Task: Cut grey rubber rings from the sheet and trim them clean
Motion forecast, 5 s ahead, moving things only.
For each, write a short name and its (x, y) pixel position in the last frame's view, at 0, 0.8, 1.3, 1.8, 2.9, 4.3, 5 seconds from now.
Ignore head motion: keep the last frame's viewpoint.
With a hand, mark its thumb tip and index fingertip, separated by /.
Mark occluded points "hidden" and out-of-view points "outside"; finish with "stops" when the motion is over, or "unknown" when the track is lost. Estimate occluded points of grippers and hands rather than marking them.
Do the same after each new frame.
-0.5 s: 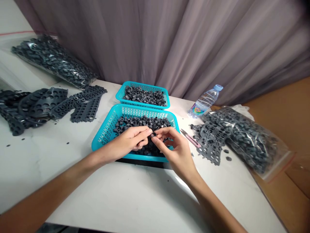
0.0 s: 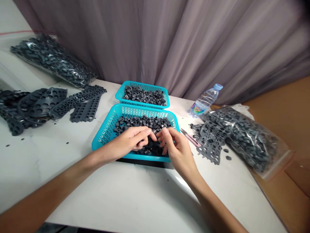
handful of grey rubber rings: hidden (141, 147) (142, 145) hidden (139, 138) (140, 141) (140, 141)
left hand: (154, 130)/(153, 141) (156, 129)/(159, 146) (155, 130)/(147, 146) (156, 132)/(149, 141) (159, 139)/(153, 142) (153, 127)/(148, 142) (151, 122)/(154, 141)
right hand: (161, 128)/(157, 139) (147, 143)/(146, 141) (154, 136)/(154, 140) (158, 131)/(158, 136) (157, 134)/(155, 134) (155, 136)/(150, 129) (160, 129)/(157, 136)

